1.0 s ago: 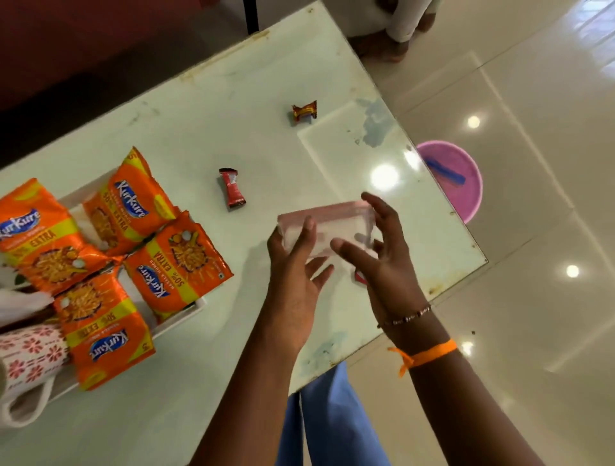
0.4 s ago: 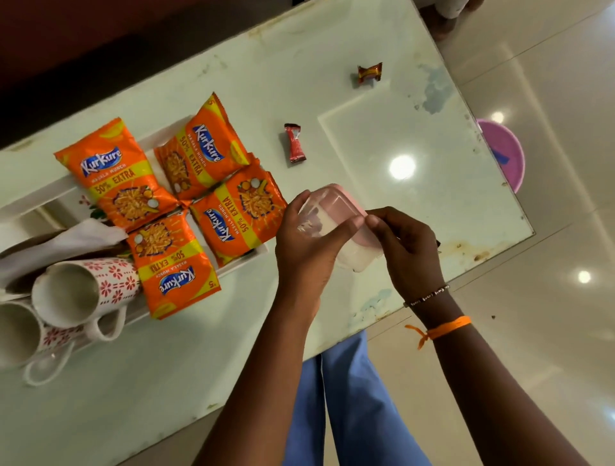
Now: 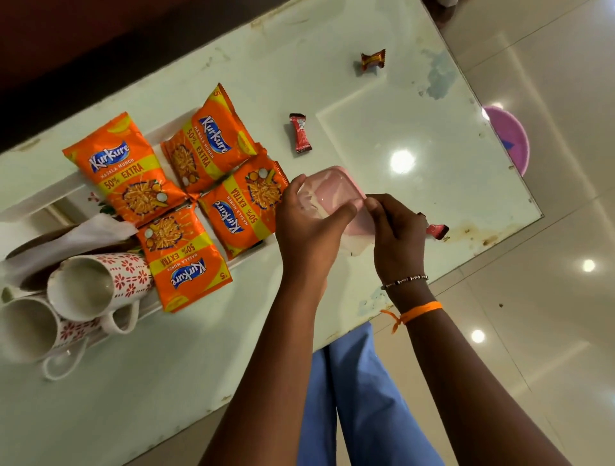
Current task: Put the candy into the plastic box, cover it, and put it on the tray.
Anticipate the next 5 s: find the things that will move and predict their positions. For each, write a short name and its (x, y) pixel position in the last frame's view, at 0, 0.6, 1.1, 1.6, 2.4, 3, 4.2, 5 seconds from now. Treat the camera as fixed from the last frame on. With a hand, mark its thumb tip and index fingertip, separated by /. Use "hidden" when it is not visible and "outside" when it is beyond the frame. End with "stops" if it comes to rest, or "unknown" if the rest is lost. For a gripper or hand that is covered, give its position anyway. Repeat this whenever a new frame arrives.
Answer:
clear plastic box: (334, 209) (337, 213) (365, 204) (360, 149) (325, 144) (283, 181) (272, 211) (309, 223)
pink plastic lid: (342, 200) (352, 210) (352, 210) (352, 210) (352, 210) (352, 210) (338, 205) (318, 196)
red wrapped candy: (436, 232) (434, 217) (432, 205) (363, 142) (332, 129) (293, 166) (288, 201) hidden
gold-brown wrapped candy: (373, 61) (373, 61) (373, 61) (373, 61) (342, 113) (277, 169) (274, 203) hidden
red wrapped candy: (301, 133) (301, 133) (301, 133) (301, 133) (301, 133) (304, 132) (275, 218) hidden
left hand: (358, 197)/(305, 168) (368, 238)/(321, 175) (383, 232)/(344, 174) (372, 177)/(335, 120) (353, 162)/(304, 118) (311, 199)/(251, 164) (295, 239)/(228, 206) (304, 240)/(266, 183)
right hand: (372, 198)/(355, 204) (401, 204)/(393, 187) (431, 205)/(427, 194) (394, 116)/(383, 106) (343, 112)/(348, 107) (324, 137)/(289, 130) (318, 213)/(334, 178) (343, 231)/(322, 161)

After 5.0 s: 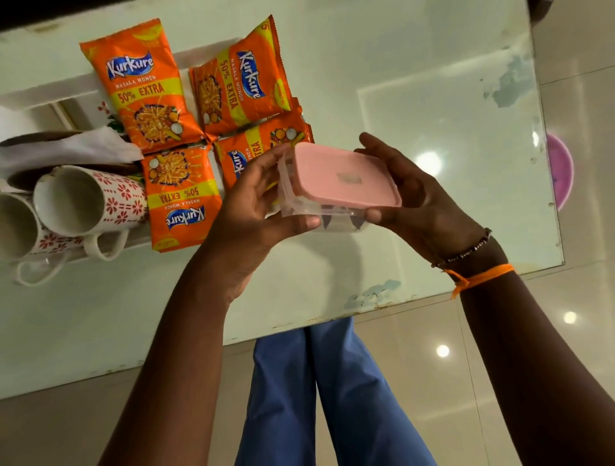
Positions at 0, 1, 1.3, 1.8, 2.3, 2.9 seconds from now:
clear plastic box: (329, 204) (98, 305) outside outside outside (40, 112)
pink plastic lid: (346, 177) (70, 306) outside outside outside (7, 104)
left hand: (319, 221)/(295, 146) outside/(79, 275) outside outside outside outside
right hand: (362, 222)/(362, 140) (135, 229)/(115, 268) outside/(8, 303) outside (52, 97)/(58, 79) (94, 105)/(88, 89)

